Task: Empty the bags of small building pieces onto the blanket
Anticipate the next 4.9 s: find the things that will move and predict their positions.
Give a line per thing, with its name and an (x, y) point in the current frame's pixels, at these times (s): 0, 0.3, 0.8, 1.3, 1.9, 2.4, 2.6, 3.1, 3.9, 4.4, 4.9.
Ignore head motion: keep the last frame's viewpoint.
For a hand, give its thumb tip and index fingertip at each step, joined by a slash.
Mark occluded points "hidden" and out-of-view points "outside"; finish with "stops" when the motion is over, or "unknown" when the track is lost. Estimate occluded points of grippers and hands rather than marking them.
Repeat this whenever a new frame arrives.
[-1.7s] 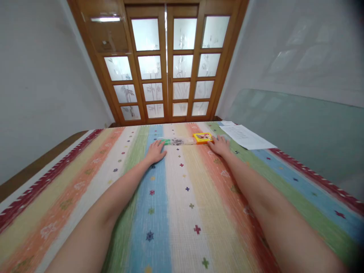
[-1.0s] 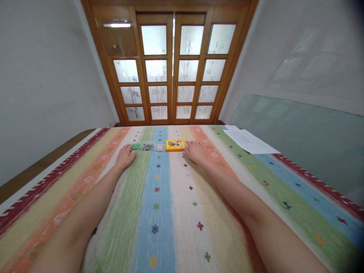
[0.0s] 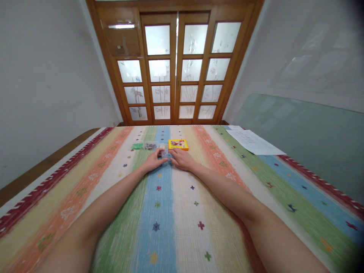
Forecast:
yellow plastic box with picture lid: (179, 144) (179, 144) (179, 144) (179, 144) (179, 144) (179, 144) (179, 144) (179, 144) (175, 142) (168, 148) (165, 148)
clear plastic box for blue pieces: (166, 155) (165, 156) (166, 153) (165, 150) (165, 152) (172, 148) (190, 142) (197, 145) stops
left hand: (169, 160)/(167, 151) (168, 163)/(166, 153) (163, 158)/(162, 144) (161, 157)/(161, 143) (160, 155)/(163, 146) (166, 159)/(167, 145) (167, 162)/(168, 151) (170, 167)/(173, 161) (165, 154)/(166, 149) (160, 149)/(160, 145) (158, 149)/(158, 144)
right hand: (171, 159)/(168, 153) (171, 159)/(170, 157) (176, 153)/(172, 149) (177, 155)/(173, 149) (174, 158)/(169, 147) (175, 154)/(174, 142) (188, 145)/(189, 137) (191, 150)/(191, 141) (176, 150)/(178, 137) (169, 154)/(170, 142) (175, 147)/(171, 141)

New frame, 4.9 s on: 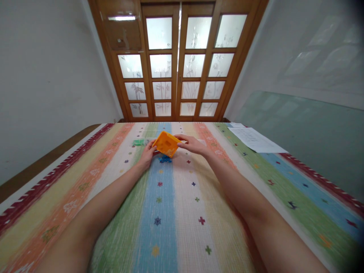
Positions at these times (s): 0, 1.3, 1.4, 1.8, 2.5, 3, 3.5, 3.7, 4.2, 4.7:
yellow plastic box with picture lid: (167, 144) (167, 139) (169, 139) (175, 136) (164, 142) (174, 137) (176, 141) (175, 142) (179, 141) (179, 141)
left hand: (159, 146)/(159, 141) (157, 145)/(157, 136) (159, 146)/(159, 137) (162, 149)/(164, 143) (160, 146)/(164, 143) (158, 151)/(161, 148) (160, 154)/(163, 148) (161, 154)/(164, 148) (160, 152)/(161, 144) (164, 150)/(161, 140)
right hand: (176, 144)/(172, 137) (177, 140)/(173, 133) (173, 147)/(170, 134) (181, 143)/(177, 133) (175, 148)/(169, 140) (183, 141)/(179, 135) (181, 145)/(177, 140) (178, 146)/(177, 141) (163, 147)/(162, 141) (165, 150)/(163, 146)

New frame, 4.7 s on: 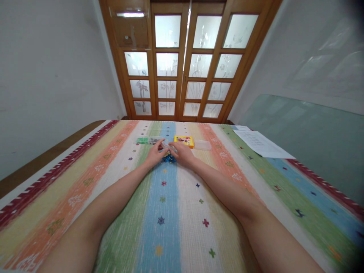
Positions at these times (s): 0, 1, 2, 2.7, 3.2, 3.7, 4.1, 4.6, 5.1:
clear plastic box for brown pieces: (155, 141) (155, 141) (155, 141) (155, 141) (156, 142) (156, 143) (163, 146) (165, 146) (169, 149)
left hand: (169, 149)/(166, 140) (161, 151)/(165, 143) (169, 150)/(166, 143) (153, 149)/(154, 142) (151, 147)/(153, 144) (155, 144)/(153, 136) (168, 149)/(164, 140) stops
right hand: (170, 150)/(168, 145) (178, 148)/(174, 144) (172, 150)/(170, 144) (170, 141)/(168, 139) (161, 146)/(160, 139) (157, 148)/(157, 140) (169, 151)/(166, 147) (170, 150)/(169, 151) (176, 145)/(174, 143)

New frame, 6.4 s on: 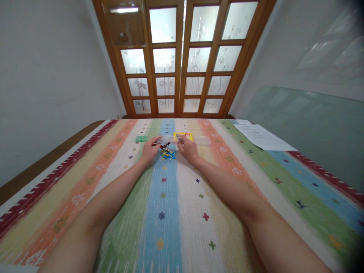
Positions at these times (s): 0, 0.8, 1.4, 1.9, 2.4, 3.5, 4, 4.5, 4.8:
clear plastic box for brown pieces: (165, 141) (167, 138) (163, 139) (152, 139) stops
clear plastic box for green pieces: (142, 139) (142, 139) (142, 139) (142, 139) (142, 139) (138, 139) (156, 138) (166, 146) (168, 147)
left hand: (161, 145)/(163, 137) (163, 143)/(160, 132) (160, 140)/(155, 132) (151, 140)/(145, 132) (151, 138)/(146, 131) (138, 143)/(135, 137) (157, 142)/(155, 135) (169, 149)/(165, 140) (171, 151)/(166, 140)
right hand: (180, 142)/(178, 139) (178, 142)/(175, 136) (171, 149)/(168, 139) (173, 147)/(171, 139) (172, 147)/(170, 140) (172, 148)/(170, 142) (173, 147)/(170, 141) (172, 149)/(168, 145) (175, 146)/(172, 142)

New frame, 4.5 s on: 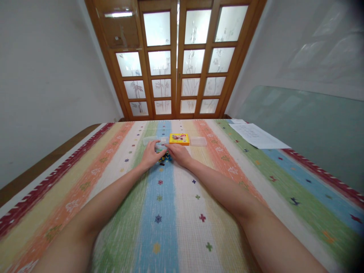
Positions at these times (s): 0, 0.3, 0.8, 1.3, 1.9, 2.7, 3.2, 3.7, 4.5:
clear plastic box for green pieces: (162, 148) (163, 149) (163, 148) (159, 143) (157, 141) (160, 141) (147, 136) (148, 135) (150, 133)
left hand: (166, 151)/(161, 142) (167, 153)/(163, 142) (161, 153)/(160, 138) (157, 147)/(155, 139) (153, 147)/(153, 139) (159, 143)/(155, 133) (148, 137)/(145, 133) unknown
right hand: (169, 150)/(164, 147) (172, 147)/(168, 144) (174, 145)/(170, 141) (173, 147)/(169, 143) (173, 148)/(168, 145) (169, 150)/(162, 146) (182, 139)/(180, 136) (189, 137)/(188, 136) (194, 136)/(192, 138)

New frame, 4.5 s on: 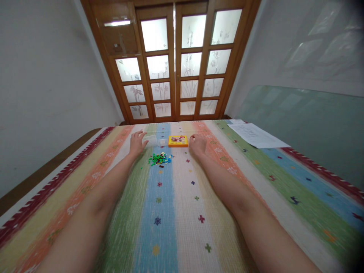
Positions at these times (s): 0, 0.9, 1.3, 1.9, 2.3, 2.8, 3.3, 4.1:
yellow plastic box with picture lid: (178, 141) (177, 141) (173, 141) (172, 139) (172, 139) (170, 140) stops
clear plastic box for blue pieces: (198, 141) (195, 141) (189, 141) (189, 139) (188, 139) (186, 140) stops
small clear box for cream pieces: (162, 142) (162, 142) (158, 143) (157, 142) (157, 142) (155, 142) stops
left hand: (147, 141)/(148, 135) (149, 146)/(153, 141) (143, 146)/(149, 140) (150, 145)/(151, 139) (148, 145)/(147, 137) (142, 140)/(138, 137) (142, 143)/(136, 137) (141, 144)/(138, 137)
right hand: (192, 138)/(191, 139) (189, 141)/(188, 141) (182, 146)/(183, 141) stops

